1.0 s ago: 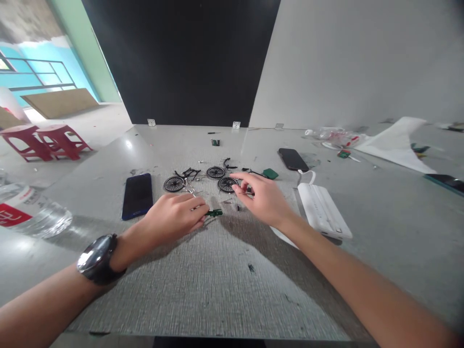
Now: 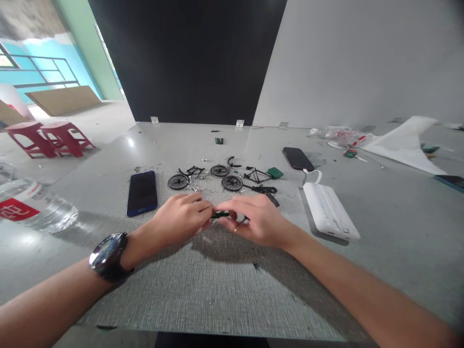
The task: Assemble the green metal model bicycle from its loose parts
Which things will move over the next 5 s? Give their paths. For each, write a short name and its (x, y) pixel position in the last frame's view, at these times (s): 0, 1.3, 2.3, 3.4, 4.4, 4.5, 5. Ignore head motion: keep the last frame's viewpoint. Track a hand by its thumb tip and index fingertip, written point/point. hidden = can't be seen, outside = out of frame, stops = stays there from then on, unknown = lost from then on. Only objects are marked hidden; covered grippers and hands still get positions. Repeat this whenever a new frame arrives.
black spoked model wheel: (232, 183) (232, 183) (232, 183) (226, 181) stops
small screwdriver: (241, 222) (238, 231) hidden hidden hidden hidden hidden
right hand: (221, 220)/(215, 211) (218, 224)/(222, 227) (242, 191)/(242, 184) (234, 198)/(228, 190) (261, 182)/(254, 179) (262, 182)/(255, 181) (265, 186)/(261, 186)

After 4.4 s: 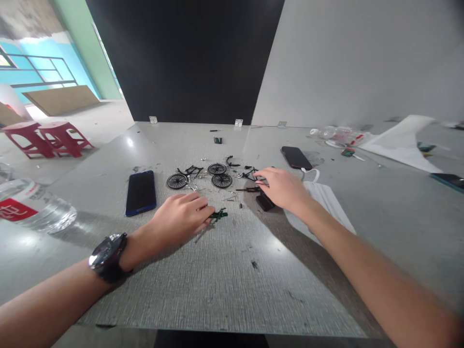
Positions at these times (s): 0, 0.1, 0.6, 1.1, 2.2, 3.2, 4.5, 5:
green model bicycle: (214, 217) (214, 217) (214, 216) (214, 217) (216, 216) (216, 216) (205, 207) (204, 208)
left hand: (210, 217)/(209, 214) (210, 217)/(209, 214) (211, 217)/(209, 214) (211, 217)/(209, 214) (211, 216)/(208, 213) (209, 216)/(206, 215) (205, 207)/(200, 208) (203, 206)/(199, 208)
right hand: (259, 181)/(252, 178) (260, 181)/(254, 180) (264, 185)/(260, 185) (255, 184)/(251, 184) (205, 176)/(203, 176) (227, 190)/(214, 191) (216, 213)/(210, 213) (214, 212)/(208, 209)

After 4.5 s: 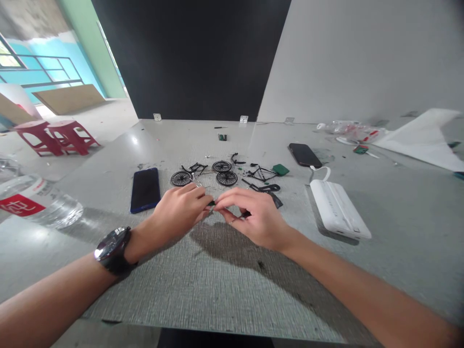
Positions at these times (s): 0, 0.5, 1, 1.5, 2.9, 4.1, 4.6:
green model bicycle: (210, 205) (209, 206) (209, 206) (210, 206) (191, 215) (204, 213) (206, 214)
silver model handlebar: (212, 208) (215, 207) (216, 206) (217, 206) hidden (218, 188) (219, 190)
left hand: (210, 205)/(204, 206) (207, 204)/(204, 206) (208, 204)/(203, 207) (208, 205)/(205, 206) (211, 215)/(199, 219) (214, 198)/(221, 183) (211, 201)/(220, 187)
right hand: (222, 212)/(216, 212) (219, 211)/(213, 207) (221, 210)/(214, 206) (221, 209)/(216, 206) (218, 210)/(216, 199) (224, 194)/(225, 184) (226, 194)/(226, 184)

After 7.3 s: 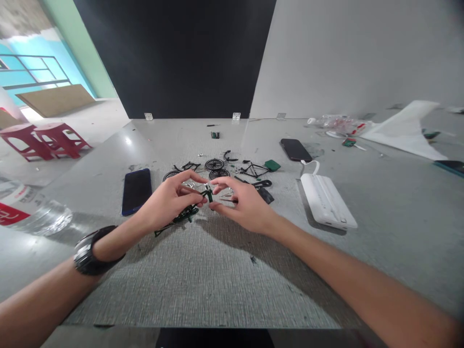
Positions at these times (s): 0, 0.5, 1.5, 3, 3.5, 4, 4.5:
green model bicycle: (186, 211) (190, 216) (192, 217) (193, 217) (198, 210) stops
small screwdriver: (229, 200) hidden hidden hidden (241, 214) (241, 205) (242, 199)
silver model handlebar: (204, 188) (197, 184) (195, 184) (197, 183) (203, 195) (203, 190) (201, 188)
left hand: (206, 195)/(208, 185) (204, 192)/(203, 181) (206, 187)/(201, 182) (204, 189)/(202, 178) (199, 202)/(202, 192) (205, 198)/(203, 189) (205, 193)/(207, 186)
right hand: (209, 203)/(210, 184) (216, 191)/(213, 196) (217, 192)/(214, 196) (220, 195)/(215, 192) (224, 201)/(217, 197) (227, 197)/(215, 191) (225, 193)/(214, 189)

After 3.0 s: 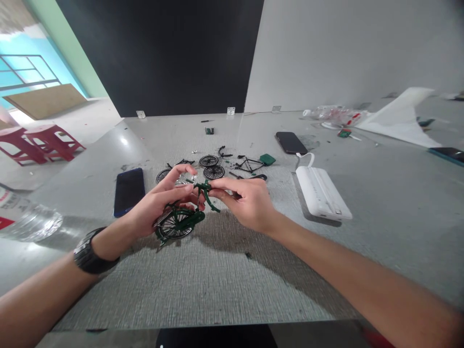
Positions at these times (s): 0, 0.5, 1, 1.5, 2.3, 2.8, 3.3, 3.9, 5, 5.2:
green model bicycle: (184, 216) (187, 209) (186, 210) (185, 207) (181, 209) (174, 205) (170, 205) (167, 203) (163, 202) (157, 198)
small screwdriver: hidden (232, 210) (233, 201) (234, 194) hidden hidden hidden hidden hidden hidden
silver model handlebar: (188, 181) (193, 193) (193, 188) (191, 186) (191, 179) (183, 174) (179, 174) (177, 173) (175, 173) hidden
left hand: (194, 186)/(193, 175) (189, 200)/(191, 190) (195, 195)/(194, 187) (195, 190)/(197, 183) (194, 184)/(191, 179) (185, 177)/(184, 172) (186, 177)/(185, 172) (182, 176)/(180, 172) (180, 176)/(179, 170) (175, 172)/(176, 168)
right hand: (212, 191)/(207, 189) (215, 198)/(207, 194) (220, 193)/(206, 187) (217, 190)/(206, 185) (208, 189)/(210, 186) (209, 185)/(213, 182) (213, 182)/(216, 176) (234, 168)/(226, 170) (237, 166)/(230, 169) (232, 165)/(226, 169)

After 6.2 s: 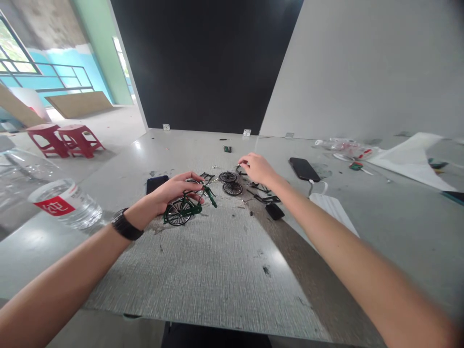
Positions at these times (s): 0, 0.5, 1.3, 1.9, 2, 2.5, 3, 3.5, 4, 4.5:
green model bicycle: (186, 207) (186, 206) (188, 207) (188, 207) (188, 207) (187, 207) (188, 207) (188, 207) (192, 204) (207, 198)
silver model handlebar: hidden hidden hidden hidden hidden hidden hidden hidden (205, 177) (212, 184)
left hand: (206, 185)/(203, 181) (206, 186)/(203, 182) (208, 186)/(204, 183) (208, 185)/(204, 182) (208, 185)/(204, 182) (207, 186)/(203, 182) (207, 185)/(204, 183) (208, 186)/(204, 182) (209, 181)/(206, 177) (216, 187)/(211, 182)
right hand: (243, 163)/(238, 166) (250, 173)/(244, 176) (249, 182)/(241, 183) (249, 183)/(239, 184) (249, 184)/(239, 184) (249, 184)/(238, 185) (248, 184)/(238, 186) (246, 183)/(238, 185) (236, 182)/(226, 182) (224, 195)/(217, 188)

